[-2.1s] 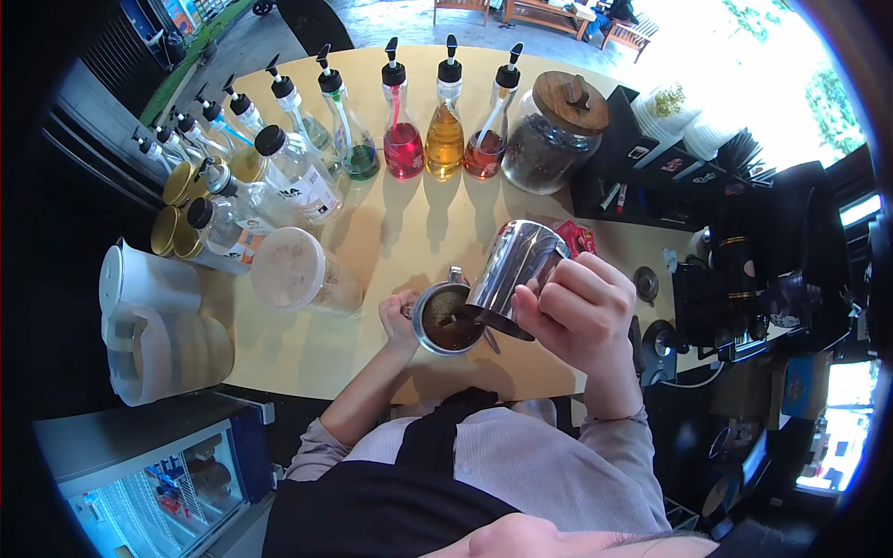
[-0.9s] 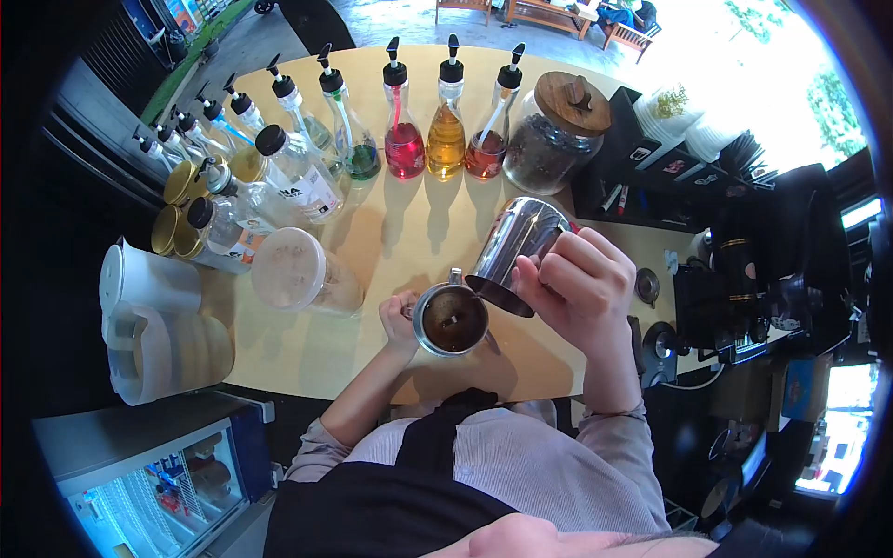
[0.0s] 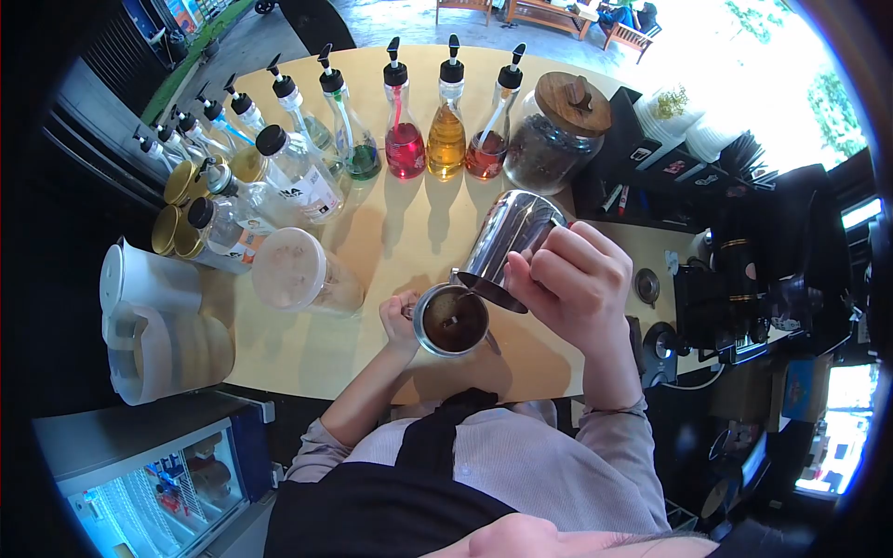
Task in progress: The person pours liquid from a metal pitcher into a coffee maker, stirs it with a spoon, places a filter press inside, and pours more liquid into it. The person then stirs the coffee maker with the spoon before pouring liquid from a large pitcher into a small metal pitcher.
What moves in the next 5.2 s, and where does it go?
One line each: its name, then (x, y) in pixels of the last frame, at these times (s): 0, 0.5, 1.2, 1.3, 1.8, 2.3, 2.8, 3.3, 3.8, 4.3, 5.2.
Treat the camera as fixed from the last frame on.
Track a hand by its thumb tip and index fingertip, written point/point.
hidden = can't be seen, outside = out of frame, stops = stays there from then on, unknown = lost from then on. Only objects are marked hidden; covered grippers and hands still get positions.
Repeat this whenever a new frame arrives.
small metal pitcher: (508, 247) (498, 248) (490, 256) (490, 259) (495, 267) (508, 268) (511, 259) (504, 250) (494, 250) (485, 258) (501, 258)
left hand: (389, 290)/(408, 311) (392, 290)/(409, 312) (395, 291)/(417, 307) (395, 292)/(419, 305) (391, 288)/(405, 313) (389, 290)/(407, 311) (391, 291)/(413, 304) (390, 292)/(420, 301) (391, 291)/(420, 297) (393, 289)/(407, 313) (391, 288)/(408, 311)
right hand: (515, 255)/(550, 275) (503, 257)/(535, 276) (495, 269)/(533, 295) (495, 273)/(533, 298) (503, 282)/(539, 309) (514, 290)/(541, 303) (516, 280)/(540, 296) (508, 270)/(531, 284) (499, 266)/(531, 292) (493, 287)/(510, 298) (531, 236)/(556, 259)

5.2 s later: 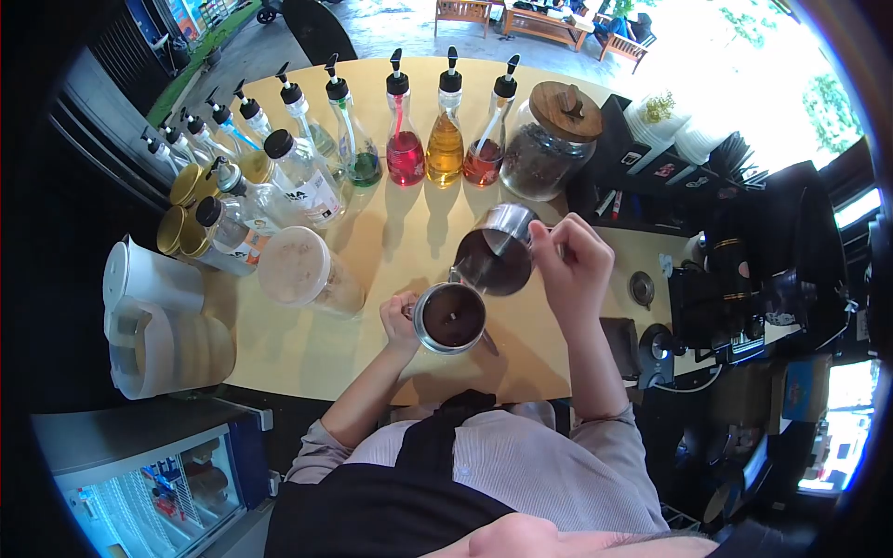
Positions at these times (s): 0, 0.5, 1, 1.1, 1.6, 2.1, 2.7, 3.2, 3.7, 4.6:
small metal pitcher: (497, 251) (508, 270) stops
metal spoon: (488, 339) (488, 339) (488, 339) (488, 339) (494, 329) (573, 298) (498, 304) (497, 306) (487, 326) (462, 278)
right hand: (525, 233)/(549, 254) (544, 258)/(535, 276) (559, 288)/(554, 289) (525, 309)/(527, 306) (497, 324)/(503, 318) (602, 299)/(595, 291) (507, 310)/(510, 304) (503, 314)/(506, 307) (497, 335)/(496, 326) (459, 289)/(471, 285)

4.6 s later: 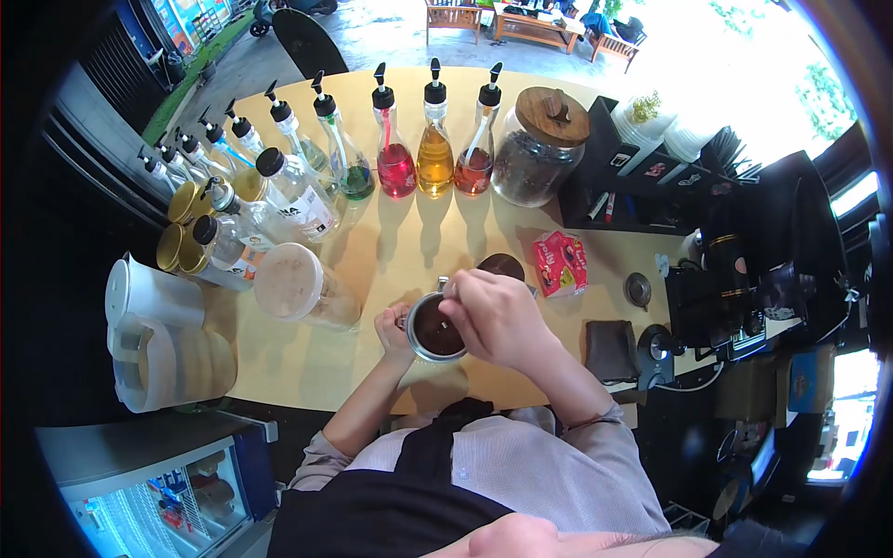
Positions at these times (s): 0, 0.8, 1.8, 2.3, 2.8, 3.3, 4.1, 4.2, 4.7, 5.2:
metal spoon: (445, 290) (479, 302) (480, 311) (481, 302) (486, 299) (496, 299) (483, 315) (485, 314) (483, 320) (484, 323)
left hand: (384, 306)/(411, 308) (382, 303)/(407, 320) (383, 302)/(400, 323) stops
right hand: (446, 300)/(458, 295) (501, 300)/(493, 297) (500, 304)/(496, 305) (501, 289)/(495, 292) (528, 268)/(515, 280) (538, 276)/(522, 284) (495, 316)/(499, 310) (498, 316)/(500, 309) (502, 327)/(501, 315) (493, 347)/(497, 329)

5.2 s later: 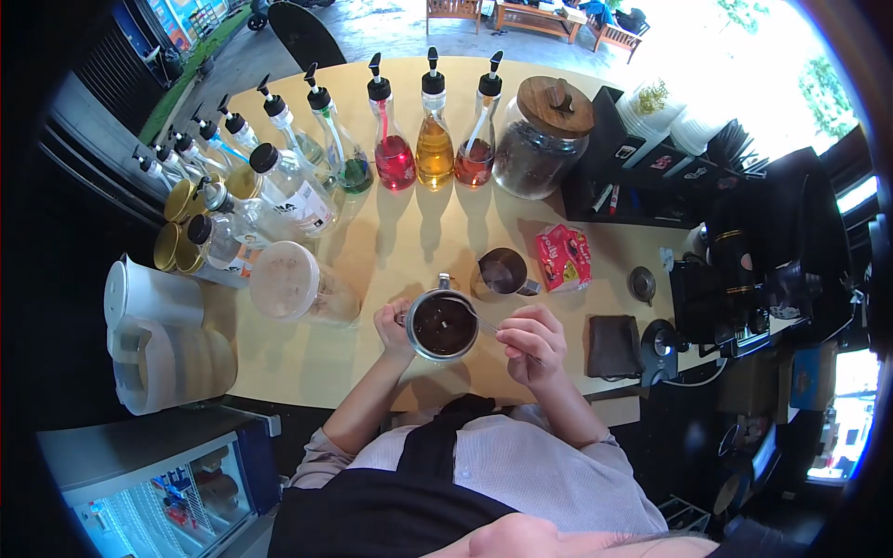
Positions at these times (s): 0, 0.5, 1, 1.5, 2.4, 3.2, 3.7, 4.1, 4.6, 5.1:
metal spoon: (484, 324) (480, 337) (467, 346) (482, 344) (491, 317) (490, 322) (483, 318) (474, 331) (473, 323) (486, 322)
left hand: (382, 298)/(398, 319) (382, 299)/(400, 318) (382, 297)/(399, 317) (377, 304)/(408, 301) (380, 301)/(412, 303) (382, 299)/(405, 312) (381, 301)/(412, 305) (383, 298)/(397, 318) (380, 298)/(397, 319) (376, 302)/(409, 297)
right hand: (494, 348)/(498, 329) (475, 374)/(484, 355) (469, 382)/(476, 365) (472, 375)/(480, 360) (510, 323)/(512, 311) (501, 332)/(508, 317) (486, 320)/(500, 312) (496, 343)/(490, 328) (493, 329)/(486, 321) (515, 306)/(504, 304)

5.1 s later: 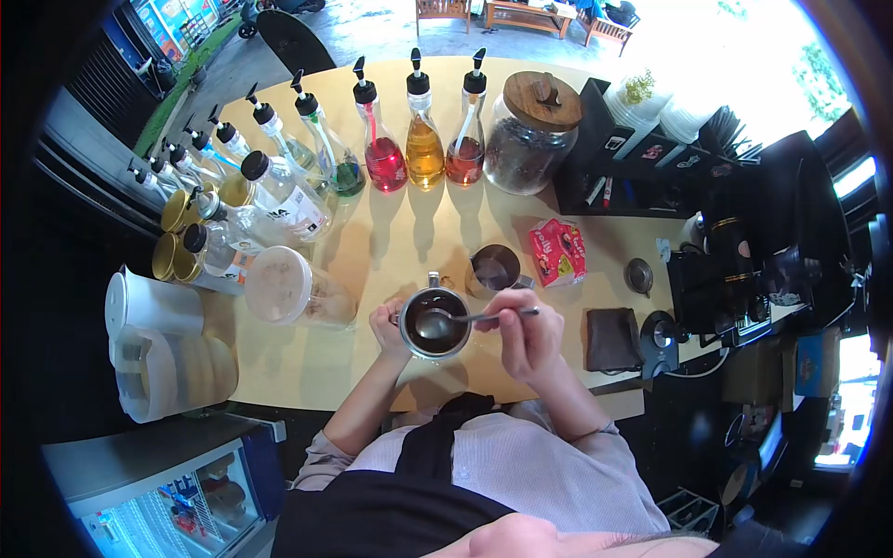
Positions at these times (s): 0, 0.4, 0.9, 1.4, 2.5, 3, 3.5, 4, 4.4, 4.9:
metal spoon: (476, 318) (465, 339) (454, 343) (464, 347) (462, 345) (465, 344) (466, 347) (467, 337) (487, 316) (455, 339)
right hand: (504, 302)/(493, 300) (478, 334)/(476, 336) (469, 353)/(468, 345) (482, 347)/(477, 347) (473, 354)/(480, 347) (487, 355)/(489, 347) (489, 358)/(488, 347) (489, 340)/(480, 331) (526, 304)/(496, 313) (447, 373)/(459, 353)

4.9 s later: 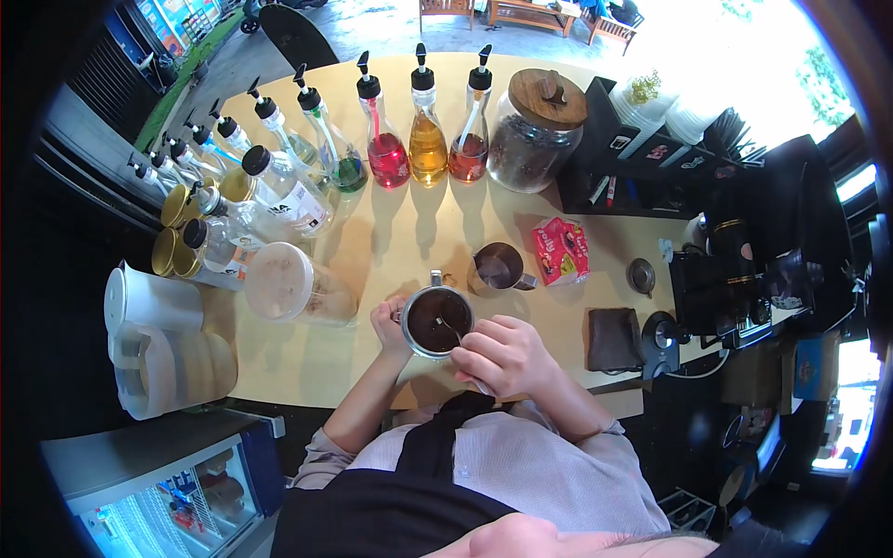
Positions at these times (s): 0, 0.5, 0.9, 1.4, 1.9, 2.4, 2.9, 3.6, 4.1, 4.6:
metal spoon: (458, 338) (476, 342) (472, 334) (486, 328) (481, 326) (493, 329) (493, 318) (475, 319) (500, 321) (492, 327)
right hand: (450, 373)/(462, 353) (471, 383)/(482, 360) (469, 369)/(476, 340) (493, 361)/(494, 332) (477, 348)/(488, 328) (495, 349)/(502, 329) (488, 334)/(502, 322) (475, 330)/(484, 315) (519, 330)/(514, 322) (501, 353)/(496, 342)

